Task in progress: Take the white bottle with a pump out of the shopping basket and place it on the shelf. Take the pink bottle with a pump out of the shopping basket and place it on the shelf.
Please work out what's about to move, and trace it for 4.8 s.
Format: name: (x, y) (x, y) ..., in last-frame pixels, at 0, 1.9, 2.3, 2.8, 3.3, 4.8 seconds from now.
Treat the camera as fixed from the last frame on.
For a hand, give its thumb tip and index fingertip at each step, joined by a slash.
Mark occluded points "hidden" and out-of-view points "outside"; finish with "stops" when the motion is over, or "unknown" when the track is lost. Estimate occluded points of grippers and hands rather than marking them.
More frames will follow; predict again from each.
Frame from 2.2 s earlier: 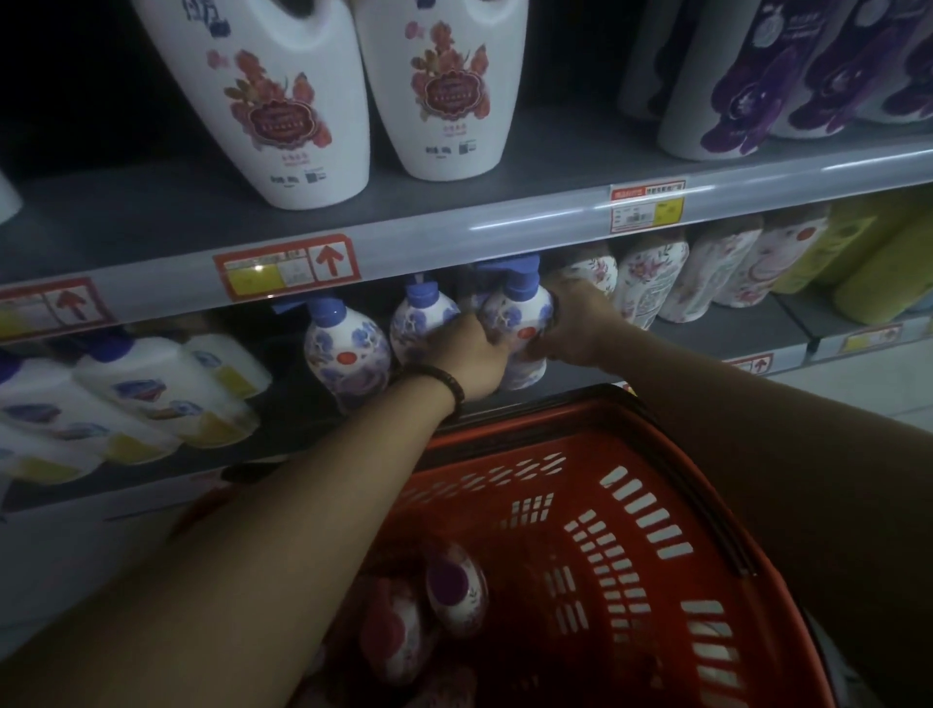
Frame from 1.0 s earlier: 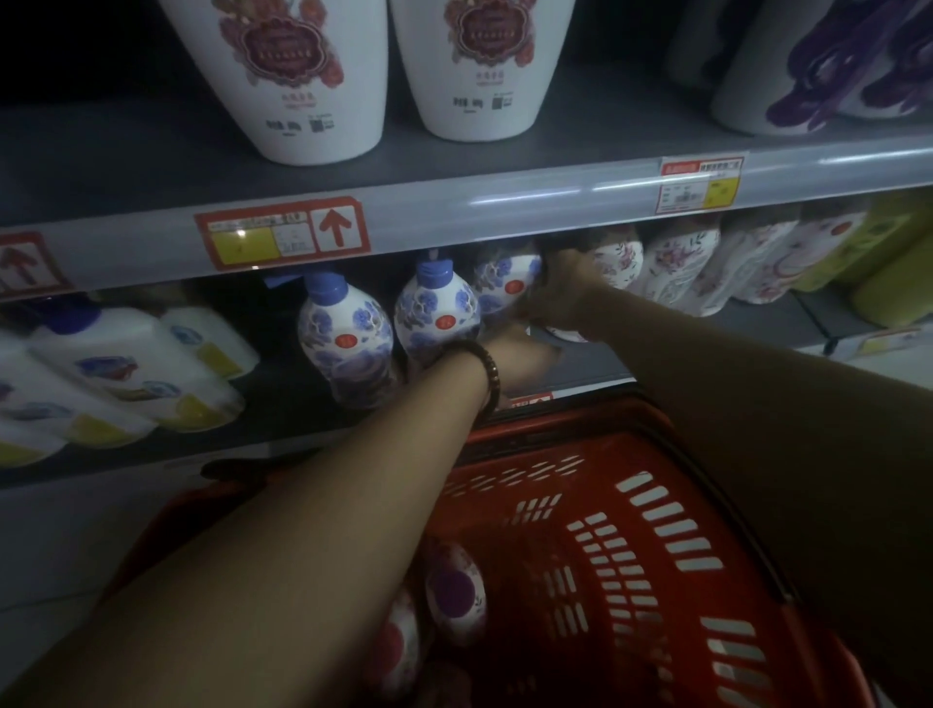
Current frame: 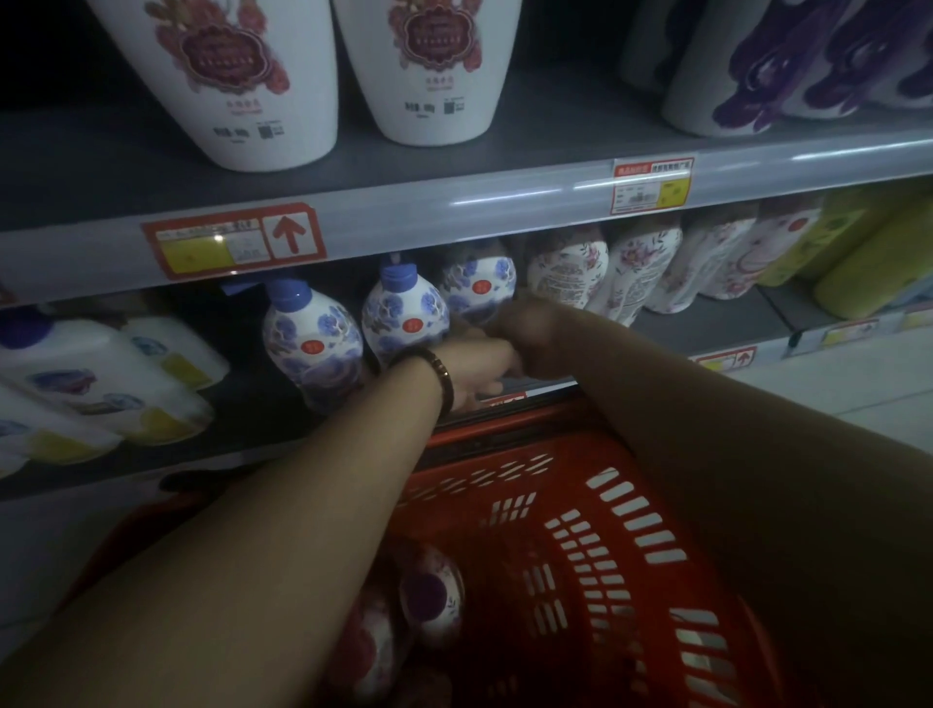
floral bottle with purple pump: (420, 689) (420, 689) (420, 689) (420, 689) (420, 689) (401, 669)
left hand: (520, 369)/(504, 336) (497, 335)/(504, 315) (456, 369)/(480, 363) (363, 656)/(388, 636) outside outside
right hand: (475, 346)/(483, 322) (535, 310)/(519, 298) (507, 376)/(502, 377) (414, 642)/(422, 646) outside outside

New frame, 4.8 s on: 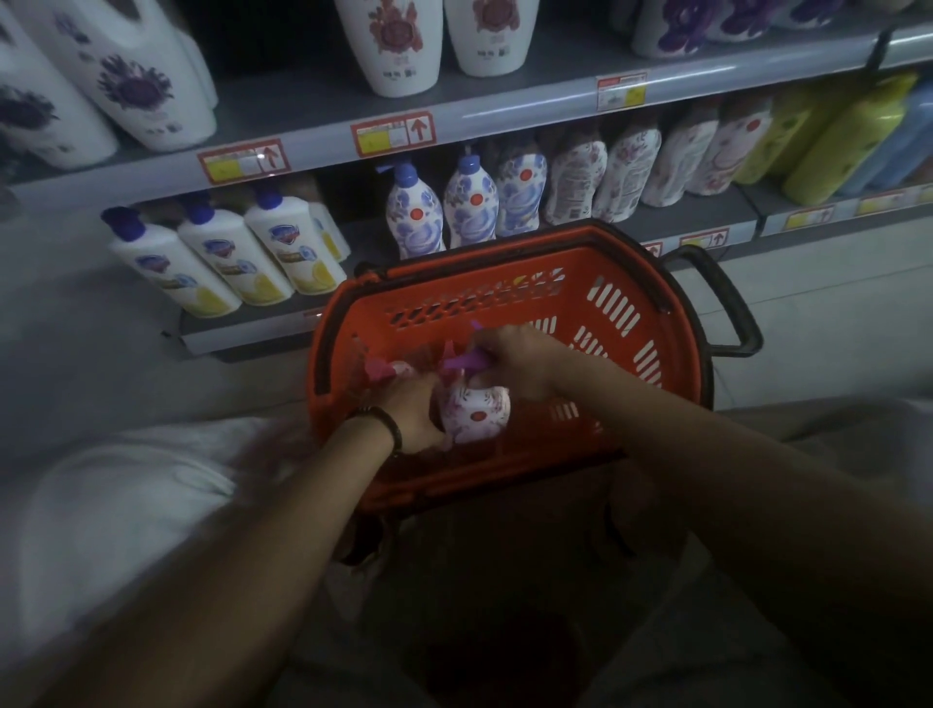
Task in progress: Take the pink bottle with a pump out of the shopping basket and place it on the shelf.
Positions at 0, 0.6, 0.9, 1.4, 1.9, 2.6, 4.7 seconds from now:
floral bottle with purple pump: (472, 409) (493, 366) (498, 340) (508, 331) (527, 332) (559, 336) hidden
left hand: (457, 453)/(449, 403) (505, 384)/(492, 324) (514, 359)/(486, 299) (524, 343)/(500, 290) (544, 344)/(527, 300) (568, 333)/(569, 294) unknown
right hand: (472, 382)/(476, 362) (490, 280)/(495, 263) (490, 243)/(496, 202) (497, 241)/(510, 231) (537, 286)/(534, 271) (567, 308)/(564, 295) unknown

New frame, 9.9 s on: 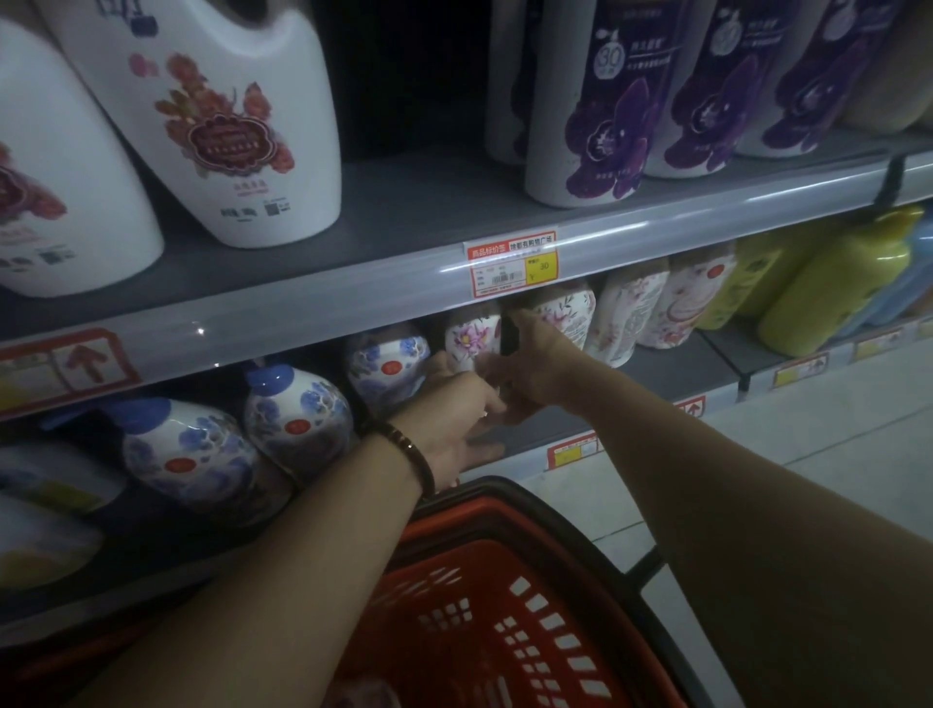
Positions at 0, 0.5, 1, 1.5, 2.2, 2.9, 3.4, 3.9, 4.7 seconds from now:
left hand: (501, 413)/(494, 359) (498, 406)/(500, 380) (498, 399)/(505, 373) (508, 397)/(513, 366) (501, 386)/(509, 392) (580, 388)/(553, 355) (568, 418)/(568, 368) (578, 423)/(567, 368) (585, 389)/(547, 335)
right hand: (480, 360)/(496, 332) (471, 362)/(513, 324) (481, 372)/(515, 315) (476, 388)/(508, 321) (495, 386)/(521, 327) (561, 369)/(579, 324) (555, 369)/(564, 324) (562, 374)/(561, 327) (566, 354)/(562, 333)

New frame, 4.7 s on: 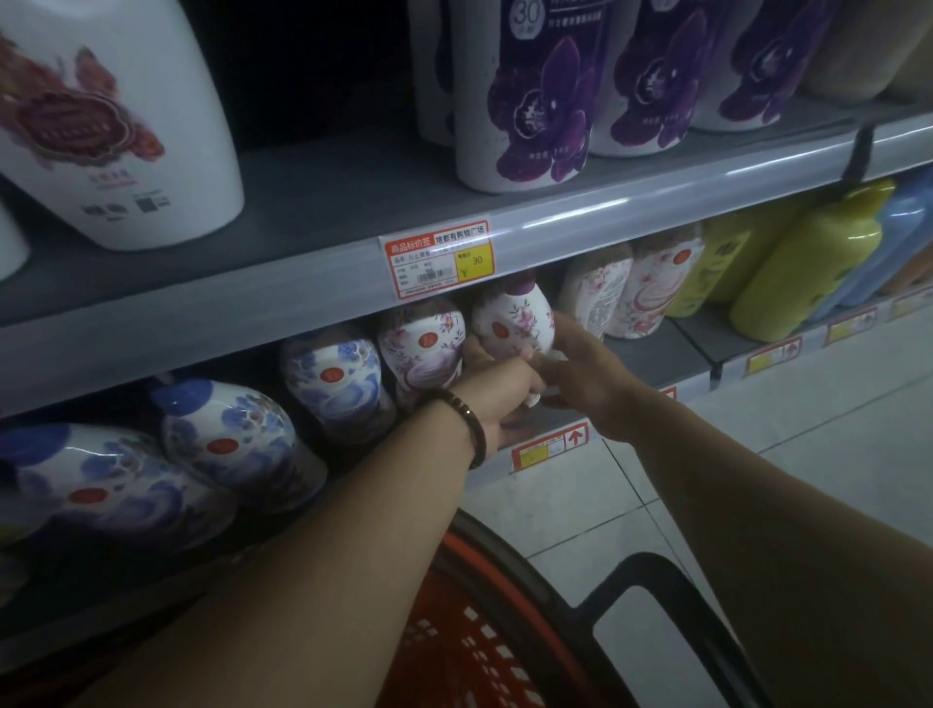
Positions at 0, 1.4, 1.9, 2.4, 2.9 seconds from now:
left hand: (542, 389)/(504, 331) (529, 401)/(530, 370) (525, 428)/(535, 380) (546, 418)/(562, 416) (611, 363)/(544, 316)
right hand: (524, 351)/(521, 328) (500, 364)/(511, 355) (496, 363)/(498, 342) (538, 365)/(533, 349) (623, 351)/(629, 319)

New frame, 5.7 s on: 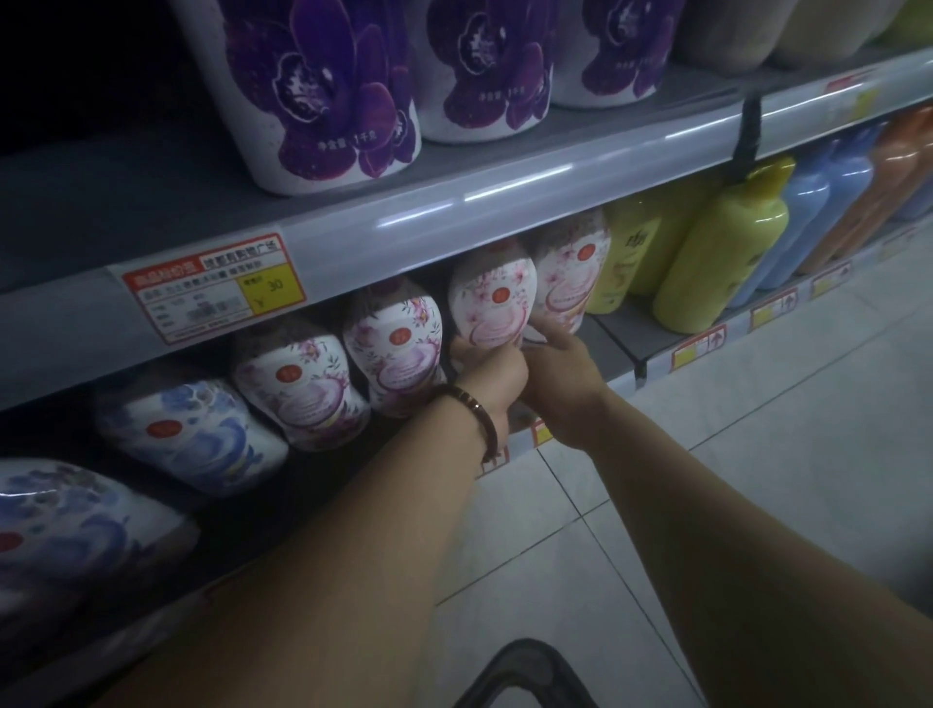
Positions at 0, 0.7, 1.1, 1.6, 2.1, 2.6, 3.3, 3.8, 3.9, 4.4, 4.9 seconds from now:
left hand: (507, 347)/(478, 342) (503, 342)/(487, 333) (512, 338)/(497, 335) unknown

